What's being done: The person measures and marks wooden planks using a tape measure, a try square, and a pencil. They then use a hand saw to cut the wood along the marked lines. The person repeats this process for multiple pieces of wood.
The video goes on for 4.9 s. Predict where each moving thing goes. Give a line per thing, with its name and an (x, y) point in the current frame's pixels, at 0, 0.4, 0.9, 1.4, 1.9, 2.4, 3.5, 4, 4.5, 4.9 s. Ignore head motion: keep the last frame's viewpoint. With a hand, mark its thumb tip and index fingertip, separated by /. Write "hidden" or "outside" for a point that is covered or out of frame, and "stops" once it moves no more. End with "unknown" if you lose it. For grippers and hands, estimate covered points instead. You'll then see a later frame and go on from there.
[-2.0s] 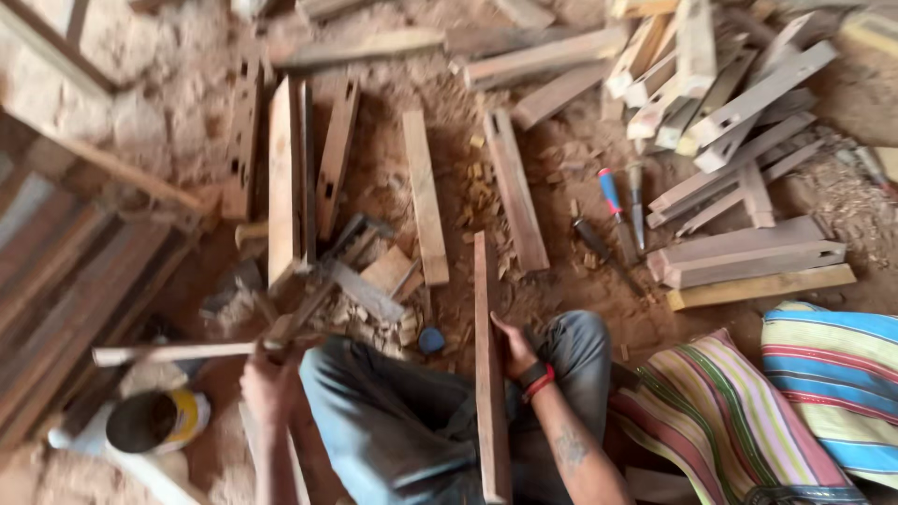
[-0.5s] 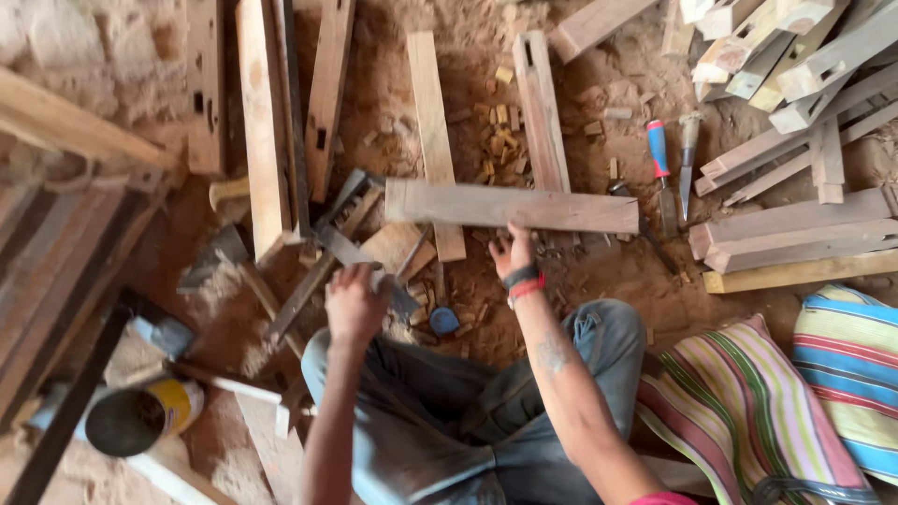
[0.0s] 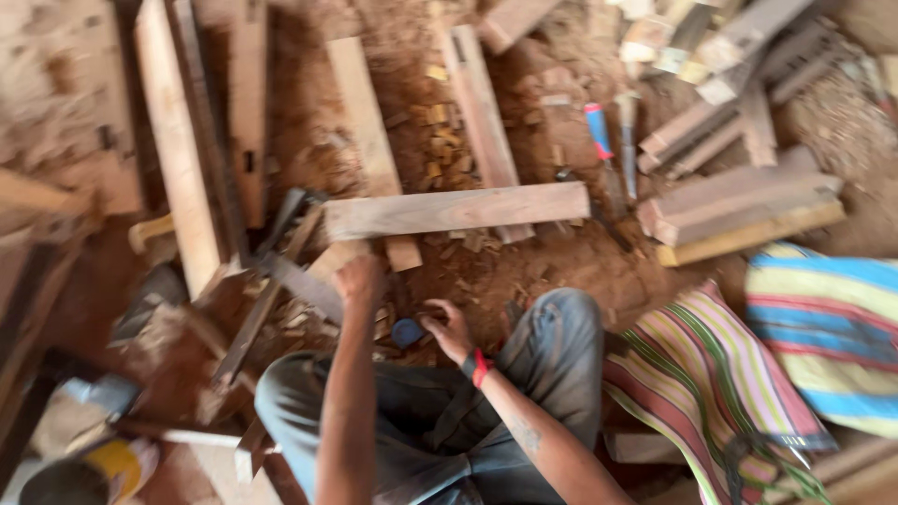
small tape measure: (406, 332) (451, 317) (449, 314) (447, 310) (421, 273) (344, 224) (341, 219) (332, 211) (339, 216) (343, 237)
white pencil: hidden hidden (521, 292) (480, 293) (495, 253) (606, 186) hidden (602, 181) (604, 182) (599, 173)
left hand: (383, 264)/(378, 267) (454, 327)/(445, 323) (439, 335)/(441, 312) (433, 303)/(447, 286) (438, 276)/(436, 266) (365, 222)/(350, 217) (358, 217)/(344, 210) (353, 208)/(336, 198) (360, 209)/(350, 201) (362, 229)/(358, 224)
right hand: (413, 310)/(416, 290) (455, 279)/(437, 286) (528, 259)/(512, 258) (464, 301)/(454, 280) (472, 265)/(478, 258) (575, 184)/(581, 179) (575, 184)/(580, 181) (574, 181)/(578, 176) (577, 179)/(585, 175) (572, 171)/(580, 164)

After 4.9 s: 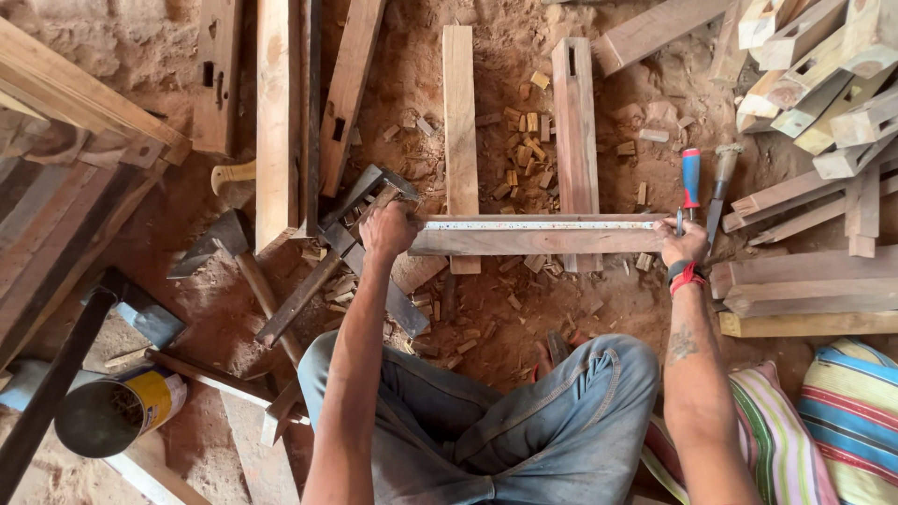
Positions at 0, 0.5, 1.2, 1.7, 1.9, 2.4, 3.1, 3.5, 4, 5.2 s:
grey-brown wooden plank: (536, 237) (536, 237) (536, 237) (536, 237) (536, 237) (536, 237) (536, 237) (536, 237) (536, 237) (567, 237)
small tape measure: (407, 224) (407, 223) (411, 226) (411, 226) (412, 227) (414, 228) (411, 230) (442, 245) (435, 267) (479, 334)
white pencil: (679, 222) (600, 239) (475, 223) (467, 229) (466, 231) (466, 231) (479, 229) (564, 316) (471, 320) hidden
metal try square: (348, 248) (348, 248) (348, 248) (348, 248) (348, 248) (348, 248) (348, 248) (348, 248) (348, 248) (399, 217)
left hand: (425, 220)/(422, 214) (427, 219)/(419, 217) (424, 220)/(415, 215) (425, 221)/(416, 218) (428, 220)/(415, 220) (425, 223)/(417, 218) (427, 224)/(417, 213) (472, 281)/(458, 223) (443, 275)/(449, 263) (434, 279)/(408, 261)
right hand: (651, 212)/(661, 207) (601, 212)/(608, 194) (444, 226)/(444, 220) (438, 229)/(436, 222) (439, 231)/(437, 223) (439, 232)/(439, 226) (446, 234)/(447, 228) (535, 312)/(534, 308) (473, 318)/(472, 296) (506, 200)/(532, 162)

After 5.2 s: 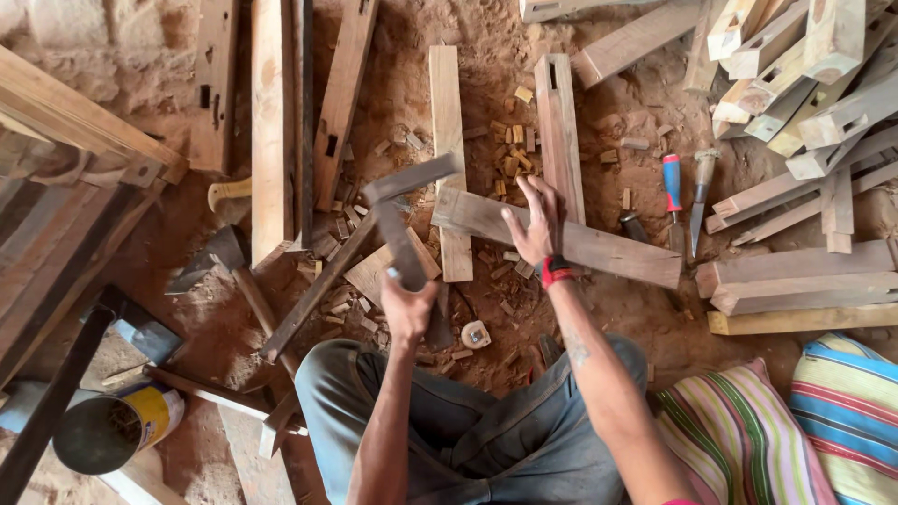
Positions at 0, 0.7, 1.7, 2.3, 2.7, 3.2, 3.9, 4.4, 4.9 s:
grey-brown wooden plank: (557, 238) (556, 241) (556, 246) (556, 246) (561, 243) (552, 272) (561, 272) (561, 268) (570, 284)
white pencil: hidden hidden (434, 244) (426, 259) (449, 170) (442, 207) (442, 206) (446, 227) (452, 307)
metal try square: (394, 224) (464, 218) (461, 236) (458, 237) (496, 245) (709, 228) (624, 214) (505, 184) (514, 179)
left hand: (430, 284)/(404, 268) (460, 278)/(437, 251) (445, 233)/(444, 229) (441, 261)/(438, 246) (456, 224)/(457, 174) (446, 238)/(444, 219) (444, 240)/(445, 223) (460, 261)/(449, 246) (471, 332)/(462, 314)
right hand: (497, 205)/(521, 168) (488, 201)/(497, 178) (485, 206)/(498, 184) (485, 206)/(498, 185) (543, 227)/(562, 214) (704, 301)/(700, 294) (617, 255)/(616, 246) (526, 196)/(534, 175) (543, 304)/(517, 290)

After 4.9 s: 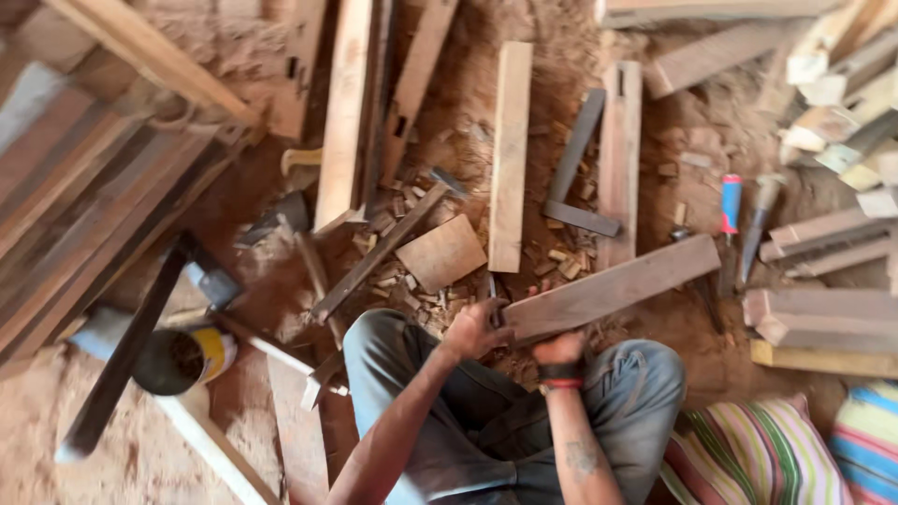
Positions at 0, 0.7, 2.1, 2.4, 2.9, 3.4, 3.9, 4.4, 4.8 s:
grey-brown wooden plank: (610, 290) (609, 307) (532, 299) (532, 291) (535, 288) (537, 289) (536, 289) stops
wooden marking gauge: (288, 359) (279, 356) (475, 385) (487, 358) (473, 396) (497, 340) (471, 433) (486, 346) (467, 377)
left hand: (509, 321)/(500, 304) (330, 368)/(311, 348) (513, 403)/(503, 359) (537, 386)/(523, 326) (527, 430)/(509, 368) (553, 364)/(536, 314) (527, 466)/(508, 403) (540, 376)/(521, 323) (526, 396)/(504, 346)
right hand: (582, 306)/(557, 288) (608, 361)/(574, 316) (536, 345)/(501, 346) (539, 341)/(506, 326) (538, 337)/(503, 332) (540, 339)/(521, 322) (538, 345)/(515, 329) (541, 332)/(514, 316) (538, 336)/(509, 330)

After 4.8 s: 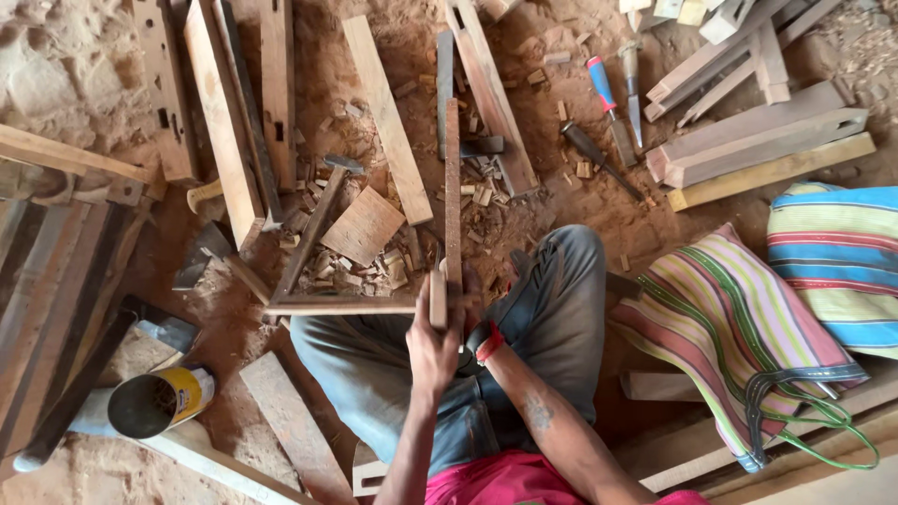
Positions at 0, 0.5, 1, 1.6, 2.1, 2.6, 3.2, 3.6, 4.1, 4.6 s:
grey-brown wooden plank: (453, 224) (462, 224) (472, 206) (494, 113) (470, 240) (468, 245) (482, 246) (471, 210) (436, 235) (568, 184)
wooden marking gauge: (390, 304) (396, 365) (414, 301) (327, 234) (346, 263) (300, 227) (348, 205) (264, 75) (308, 274) (338, 268)
left hand: (459, 306)/(427, 274) (468, 380)/(436, 338) (491, 322)/(447, 277) (491, 258)/(399, 172) (478, 255)/(392, 202) (462, 205)/(370, 144) (481, 200)/(420, 142) (422, 121)/outside (372, 252)/(337, 230) (376, 259)/(360, 245)
right hand: (468, 259)/(443, 265) (475, 262)/(446, 275) (502, 249)/(463, 251) outside (464, 111)/(425, 123) (465, 137)/(431, 136) (483, 134)/(446, 125) (476, 132)/(435, 129) (464, 282)/(439, 287) (579, 239)/(568, 231)

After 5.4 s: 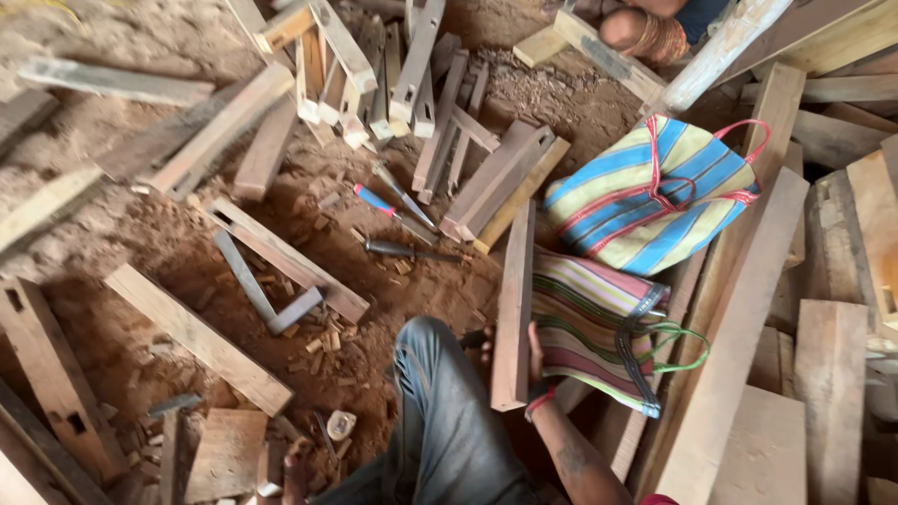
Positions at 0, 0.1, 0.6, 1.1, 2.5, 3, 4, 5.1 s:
grey-brown wooden plank: (515, 304) (515, 313) (531, 239) (516, 102) stops
wooden marking gauge: (268, 474) (268, 474) (266, 482) outside outside hidden hidden hidden
pale wooden plank with angled end: (21, 474) (21, 474) (21, 474) (21, 474) (21, 474) (2, 451) (337, 344) (319, 316)
left hand: (296, 453)/(285, 445) (294, 453)/(285, 445) (291, 462)/(287, 453) (295, 466)/(292, 456) (105, 488)/outside (124, 490)/outside (294, 456)/(270, 406) (259, 413)/(225, 382)
right hand: (528, 326)/(496, 328) (525, 354)/(500, 353) (535, 308)/(527, 307) (466, 237)/(463, 219) (426, 314)/(422, 298) (423, 320)/(421, 304) (425, 328)/(421, 311) (421, 330)/(418, 313)

